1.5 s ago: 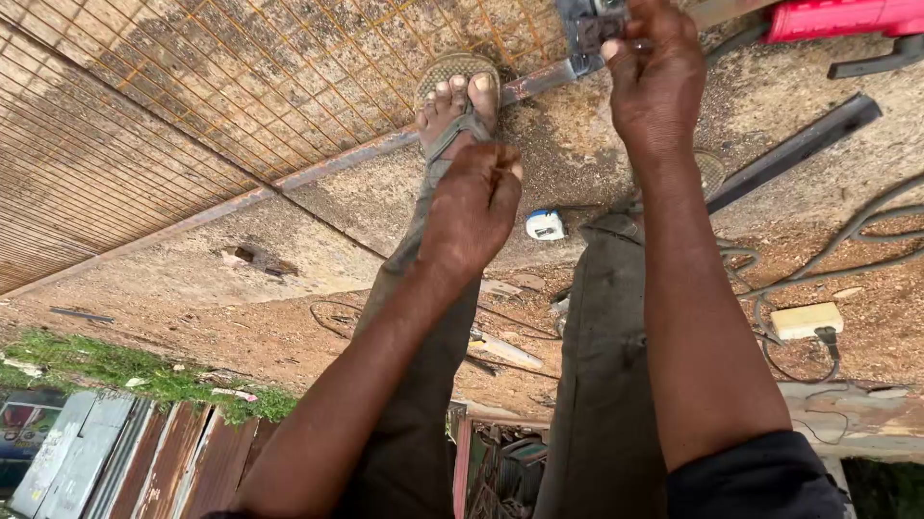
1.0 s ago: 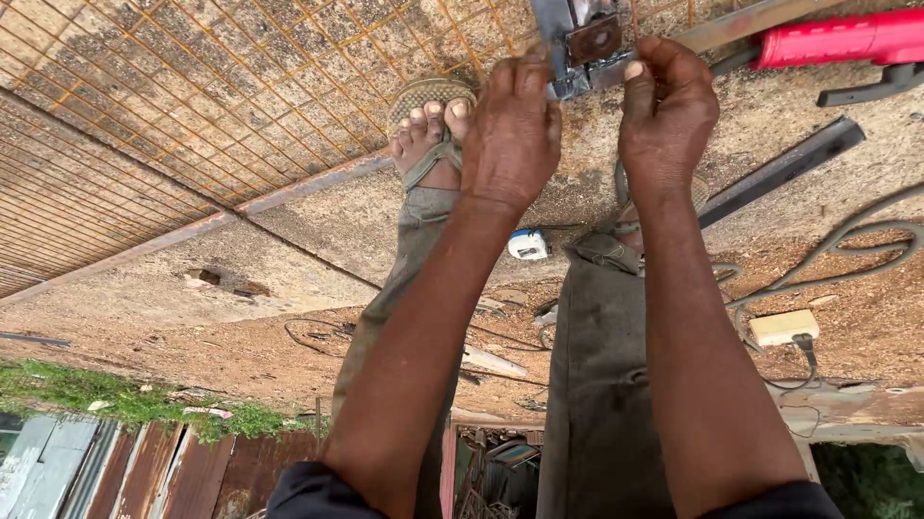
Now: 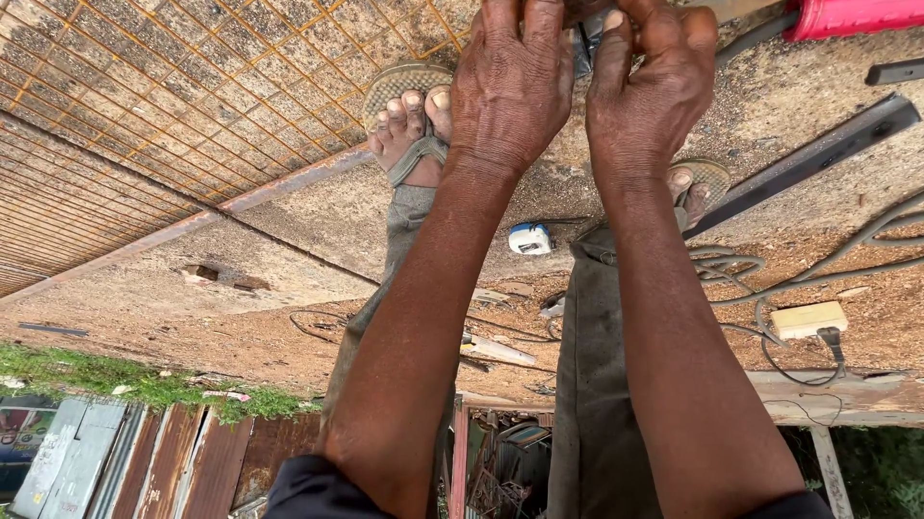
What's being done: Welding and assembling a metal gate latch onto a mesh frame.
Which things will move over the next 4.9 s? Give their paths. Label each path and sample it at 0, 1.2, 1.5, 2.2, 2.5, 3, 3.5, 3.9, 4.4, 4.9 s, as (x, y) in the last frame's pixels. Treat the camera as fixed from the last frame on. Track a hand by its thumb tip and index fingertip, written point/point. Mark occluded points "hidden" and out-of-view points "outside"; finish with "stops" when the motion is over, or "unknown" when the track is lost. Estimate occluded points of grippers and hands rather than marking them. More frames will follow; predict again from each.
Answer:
red welding electrode holder: (866, 14) (866, 14) outside (876, 197) (866, 188) (850, 184) (632, 155) (574, 128) (574, 136) (562, 135)
small rusty latch plate: (582, 7) outside stops
left hand: (562, 45)/outside (540, 50)/outside (556, 66)/(553, 1) (548, 35)/outside (553, 35)/outside (543, 49)/outside (592, 313)/(572, 280) (583, 235)/(569, 209) (583, 225)/(555, 198) (571, 226)/(545, 200)
right hand: (617, 21)/(625, 5) (887, 21)/(901, 22) outside (848, 211)/(863, 188) (813, 217)/(841, 191) (806, 209)/(815, 200) (597, 210)/(708, 145) (566, 211)/(636, 140) (588, 176)/(613, 120) (596, 167)/(626, 123)

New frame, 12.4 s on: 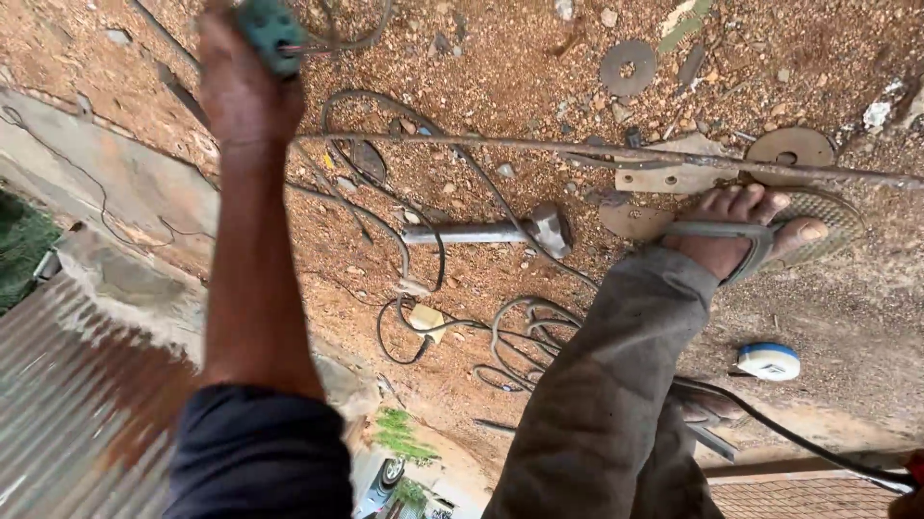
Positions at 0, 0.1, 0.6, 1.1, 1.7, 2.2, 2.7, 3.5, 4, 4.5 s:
red welding electrode holder: (914, 469) (906, 461) (841, 402) (920, 369) stops
teal angle grinder: (269, 32) (324, 38) outside stops
long steel rebar rod: (621, 151) (621, 151) (621, 151) (535, 200) (612, 203) outside hidden hidden hidden hidden
grinder power cord: (361, 40) (361, 50) (363, 116) (194, 192) (161, 191) (288, 100) (257, 16) stops
left hand: (275, 70)/(234, 14) (312, 60)/outside (389, 194)/(404, 143) (243, 250)/(219, 211) (243, 230)/(164, 204) (358, 144)/(291, 108) (610, 147)/(602, 84) outside outside outside
right hand: outside outside (787, 259)/(763, 201) (709, 224)/(733, 197) (805, 246)/(764, 216) (760, 221)/(735, 198) (742, 218)/(739, 200) unknown

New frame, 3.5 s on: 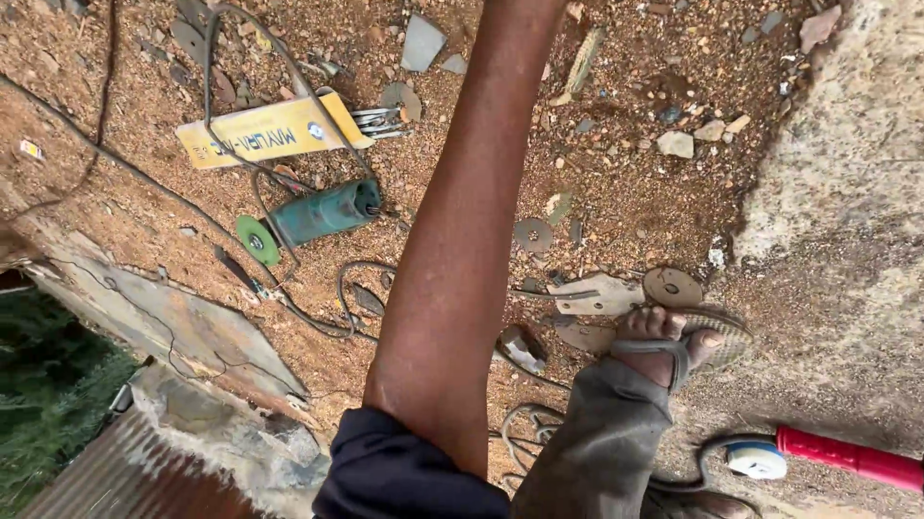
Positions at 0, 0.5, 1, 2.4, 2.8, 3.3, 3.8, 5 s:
red welding electrode holder: (863, 460) (863, 460) (863, 460) outside outside outside outside outside
left hand: outside (687, 257)/(685, 211) (785, 438)/(814, 405) outside outside outside outside outside

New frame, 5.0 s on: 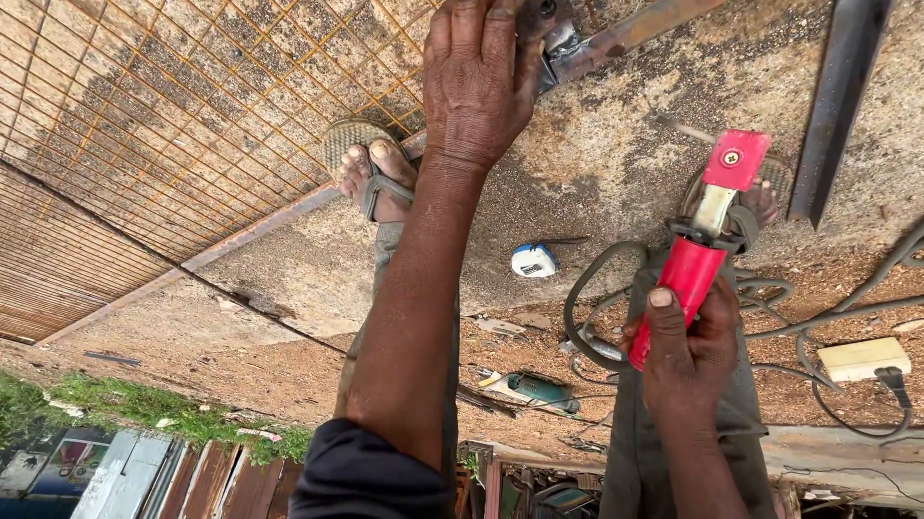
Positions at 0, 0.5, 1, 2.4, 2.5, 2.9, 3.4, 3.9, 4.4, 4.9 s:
red welding electrode holder: (699, 248) (674, 244) (666, 230) (715, 149) (701, 146) (715, 122) (695, 140) (672, 147) (583, 166) (603, 178)
small rusty latch plate: (541, 13) (533, 12) (534, 5) outside stops
left hand: (536, 45)/outside (531, 45)/outside (533, 42)/outside (592, 411)/(577, 375) (596, 404)/(583, 370) (564, 343)/(554, 315) (554, 332)/(547, 305) (560, 321)/(551, 296) (558, 315)/(546, 285) (556, 324)/(543, 293)
right hand: (662, 293)/(667, 281) (641, 286)/(645, 279) (631, 271)/(642, 257) (680, 207)/(700, 185) (663, 214)/(721, 172) (669, 200)/(720, 172) (643, 191)/(715, 151) (623, 205)/(689, 161) (576, 224)/(628, 174) (593, 228)/(600, 213)

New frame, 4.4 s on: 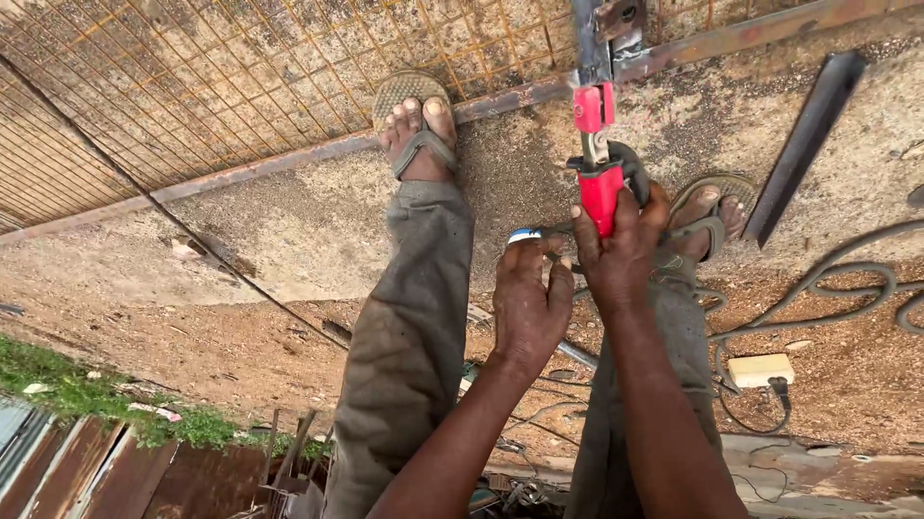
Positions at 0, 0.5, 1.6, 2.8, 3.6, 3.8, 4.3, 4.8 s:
red welding electrode holder: (598, 170) (606, 183) (610, 180) (614, 187) (564, 121) (562, 126) (566, 111) (569, 110)
left hand: (561, 268)/(556, 247) (561, 272)/(555, 251) (555, 259)/(548, 242) (563, 274)/(552, 258) (592, 226)/(554, 191) (590, 229)/(550, 196) (593, 219)/(559, 180) (593, 212)/(555, 185)
right hand: (582, 210)/(625, 183) (589, 217)/(594, 208) (591, 216)/(601, 207) (600, 235)/(628, 197) (566, 172)/(607, 132) (563, 174)/(606, 137) (563, 166)/(607, 130) (563, 165)/(609, 132)

